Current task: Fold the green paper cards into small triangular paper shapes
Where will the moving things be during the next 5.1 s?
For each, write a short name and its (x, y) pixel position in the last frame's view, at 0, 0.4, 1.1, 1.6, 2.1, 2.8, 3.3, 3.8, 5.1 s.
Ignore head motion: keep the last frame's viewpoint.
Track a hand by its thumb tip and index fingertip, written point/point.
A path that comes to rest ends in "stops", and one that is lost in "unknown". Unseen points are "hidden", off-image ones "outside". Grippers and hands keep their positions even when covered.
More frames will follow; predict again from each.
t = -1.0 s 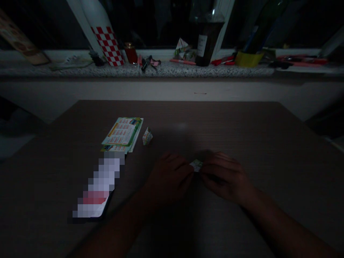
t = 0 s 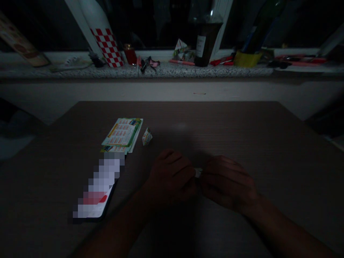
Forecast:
green and white printed paper card: (198, 172) (199, 167) (206, 170) (199, 169) (196, 177) (193, 177) (190, 173) (192, 167) (200, 169)
left hand: (192, 174)/(190, 178) (175, 163)/(175, 166) (195, 173)/(196, 176) (188, 169)/(190, 171) (188, 165)/(188, 165) (192, 168)/(190, 156) (190, 166)/(189, 160) (190, 165)/(191, 163) (194, 169)/(194, 169)
right hand: (204, 184)/(202, 187) (213, 173)/(212, 176) (205, 172)/(207, 171) (213, 162)/(210, 162) (202, 171)/(201, 173) (199, 169)/(199, 174) (205, 172)/(198, 167) (204, 175)/(202, 173) (202, 171)/(207, 180)

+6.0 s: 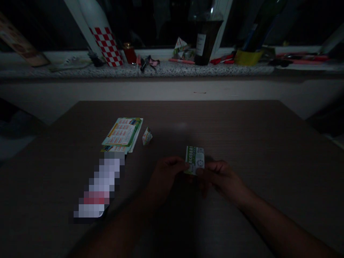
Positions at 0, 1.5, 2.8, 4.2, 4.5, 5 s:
green and white printed paper card: (195, 161) (204, 169) (200, 164) (192, 167) (193, 170) (201, 176)
left hand: (191, 164)/(190, 168) (197, 173)/(196, 176) (191, 169)/(192, 171) (196, 175)/(192, 178) (193, 177)/(194, 170) (197, 181)/(197, 183)
right hand: (197, 171)/(198, 181) (210, 164)/(217, 180) (210, 164)/(210, 166) (203, 168)/(204, 163) (202, 172)/(201, 173) (203, 177)/(206, 180)

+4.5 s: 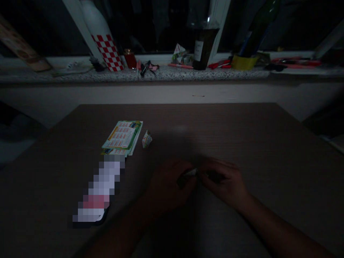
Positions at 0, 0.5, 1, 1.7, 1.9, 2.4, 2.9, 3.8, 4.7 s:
green and white printed paper card: (192, 173) (200, 178) (202, 175) (197, 169) (198, 168) (204, 173) (196, 162) (191, 157) (197, 163)
left hand: (193, 179)/(193, 173) (196, 183)/(196, 186) (195, 181)/(196, 183) (188, 172)/(188, 173) (191, 171)/(190, 176) (195, 182)/(190, 189) (191, 170)/(190, 181) (190, 168)/(188, 178) (193, 178)/(200, 155)
right hand: (201, 174)/(200, 175) (202, 179)/(205, 182) (208, 172)/(211, 177) (201, 170)/(200, 171) (202, 170)/(201, 167) (204, 173)/(203, 173) (213, 159)/(208, 154) (209, 159)/(209, 164) (206, 166)/(210, 169)

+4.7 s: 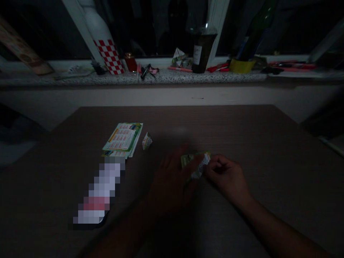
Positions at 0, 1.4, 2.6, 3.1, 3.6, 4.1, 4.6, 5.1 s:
green and white printed paper card: (196, 165) (193, 173) stops
left hand: (193, 179)/(200, 157) (187, 184)/(191, 185) (189, 172)/(187, 173) stops
right hand: (206, 168)/(209, 170) (200, 181)/(193, 177) (197, 179)/(195, 174) (200, 182)/(194, 173) (197, 179)/(192, 174) stops

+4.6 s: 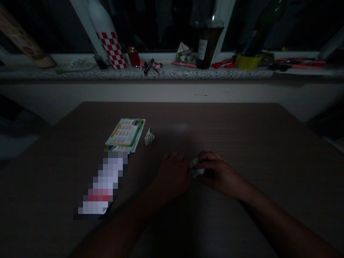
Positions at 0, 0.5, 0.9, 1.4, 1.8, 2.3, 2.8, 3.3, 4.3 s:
left hand: (191, 170)/(188, 170) (191, 169)/(188, 169) (192, 170)/(188, 169) (197, 176)/(188, 169) (199, 174)/(187, 169) (189, 171)/(180, 171) (182, 173)/(185, 169) (190, 170)/(190, 170) (192, 174)/(191, 178)
right hand: (199, 176)/(193, 170) (199, 176)/(193, 170) (198, 174)/(192, 170) (199, 175)/(192, 169) (199, 174)/(192, 170) (199, 175)/(192, 169) (202, 182)/(193, 170) (202, 175)/(199, 172) (206, 183)/(203, 185)

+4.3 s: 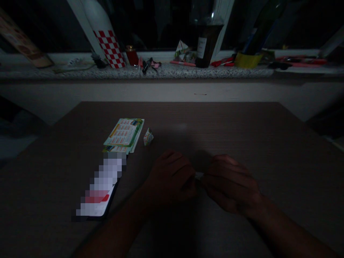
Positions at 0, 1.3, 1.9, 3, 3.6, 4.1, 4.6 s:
left hand: (191, 175)/(191, 179) (192, 189)/(196, 179) (191, 189)/(196, 179) (187, 173)/(186, 174) (184, 173)/(184, 174) (183, 173)/(184, 175) (194, 176)/(186, 172)
right hand: (206, 185)/(202, 187) (200, 188)/(195, 181) (200, 187)/(194, 181) (199, 176)/(194, 176) (195, 177)/(192, 172) (198, 177)/(194, 173) (204, 177)/(196, 170)

